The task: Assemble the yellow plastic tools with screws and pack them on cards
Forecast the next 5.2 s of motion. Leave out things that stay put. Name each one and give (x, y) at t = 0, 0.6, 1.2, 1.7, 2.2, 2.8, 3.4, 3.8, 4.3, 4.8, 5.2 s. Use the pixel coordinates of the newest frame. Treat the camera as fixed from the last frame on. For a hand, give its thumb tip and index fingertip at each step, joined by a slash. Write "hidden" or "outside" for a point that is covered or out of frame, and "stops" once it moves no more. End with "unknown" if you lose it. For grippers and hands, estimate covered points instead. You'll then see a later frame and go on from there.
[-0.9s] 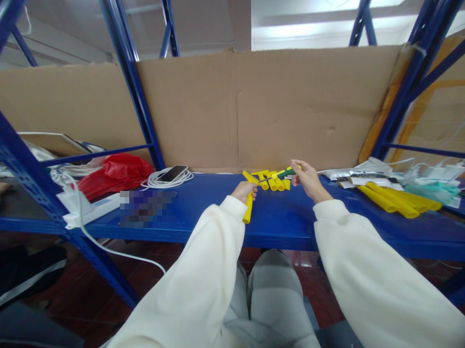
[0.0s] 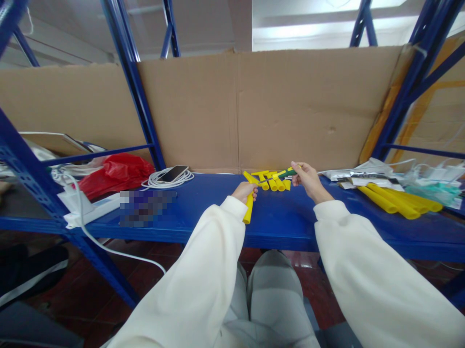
left hand: (261, 179)/(259, 183) (260, 184)/(258, 184) (259, 186)/(256, 184) (257, 187)/(257, 184) (256, 187)/(256, 184) (260, 186)/(257, 184) (256, 187)/(257, 184) (257, 187)/(258, 184) (257, 187)/(258, 185) (257, 187)/(257, 184) (255, 182)/(254, 180)
right hand: (289, 160)/(292, 167) (288, 160)/(294, 168) (288, 160)/(289, 168) (285, 161)/(293, 169) (286, 161)/(288, 167) (285, 161)/(292, 168) (287, 160)/(290, 167) (287, 160)/(294, 170) (287, 159)/(297, 171) (286, 162)/(296, 172) (282, 169)/(290, 174)

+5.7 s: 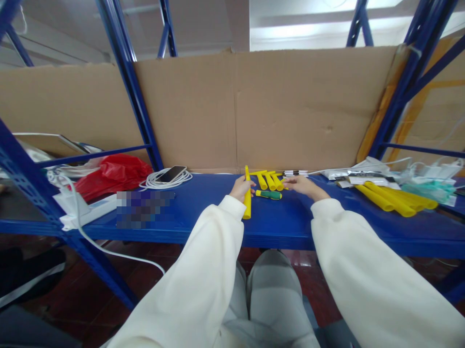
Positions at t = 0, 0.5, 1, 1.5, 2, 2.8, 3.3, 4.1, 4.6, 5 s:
yellow plastic scraper tool: (248, 193) (249, 190) (260, 188) (260, 188) (261, 189) (261, 187) (263, 184) (261, 185) (261, 185) (257, 188)
left hand: (253, 184)/(254, 178) (256, 183)/(253, 169) (259, 194)/(268, 185) (256, 193)/(265, 185) (257, 192)/(264, 184) (260, 190)/(267, 182) (263, 188)/(271, 181) (263, 191)/(272, 182) (269, 186)/(271, 176) (268, 182)/(262, 171)
right hand: (282, 187)/(282, 186) (308, 186)/(301, 182) (303, 185)/(300, 185) (289, 183)/(287, 185) (269, 187)/(271, 189) (281, 174)/(279, 171) (308, 183)/(312, 184) (310, 185)/(307, 185) (304, 188)/(303, 184) (286, 175)/(285, 177)

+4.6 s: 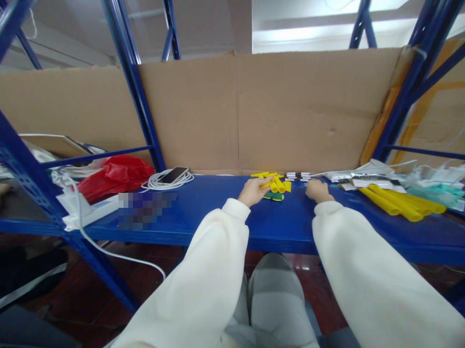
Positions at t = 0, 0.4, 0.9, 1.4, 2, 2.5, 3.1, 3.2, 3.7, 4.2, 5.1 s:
yellow plastic scraper tool: (263, 187) (259, 190) (262, 192) (262, 193) (262, 193) (262, 194) (263, 193) (263, 193) (263, 194) (252, 190) (250, 191)
green and yellow screwdriver: (270, 196) (270, 196) (270, 196) (270, 196) (270, 196) (270, 196) (270, 196) (270, 196) (270, 196) (269, 195) (283, 171)
left hand: (271, 188)/(273, 177) (269, 183)/(263, 173) (274, 188)/(270, 178) (273, 188)/(269, 178) (273, 189)/(270, 179) (273, 189)/(271, 179) (275, 189)/(273, 179) (275, 188)/(272, 179) (274, 189)/(273, 179) (258, 177)/(252, 169) (254, 186)/(249, 179)
right hand: (306, 190)/(305, 186) (288, 177)/(287, 179) (273, 177)/(277, 180) (271, 180)/(274, 182) (270, 180)/(274, 182) (270, 180)/(274, 182) (269, 179)/(274, 176) (269, 179)/(273, 176) (270, 179)/(273, 179) (270, 192)/(275, 191) (285, 165)/(290, 168)

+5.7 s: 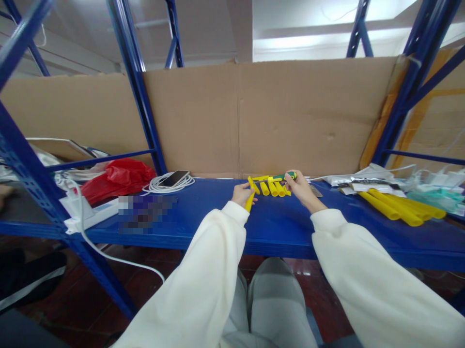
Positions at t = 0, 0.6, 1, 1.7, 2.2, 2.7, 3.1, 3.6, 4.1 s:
right hand: (282, 172)/(285, 173) (282, 171)/(286, 174) (283, 171)/(287, 172) (285, 165)/(283, 177) stops

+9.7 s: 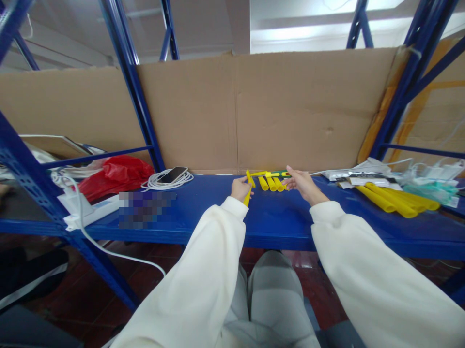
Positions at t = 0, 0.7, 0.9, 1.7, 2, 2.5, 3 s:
green and yellow screwdriver: (276, 174) (276, 175) (276, 175) (278, 175) (284, 174) (277, 185) (275, 191)
left hand: (251, 183)/(249, 176) (252, 188)/(250, 177) (252, 188)/(250, 177) (254, 185)/(250, 176) (250, 184)/(247, 176) (250, 188)/(244, 175) (247, 192)/(245, 178)
right hand: (283, 164)/(286, 173) (284, 168)/(283, 176) (284, 168)/(283, 176) (288, 168)/(288, 173) (293, 169)/(293, 172) (284, 176)/(283, 179) (282, 184)/(282, 189)

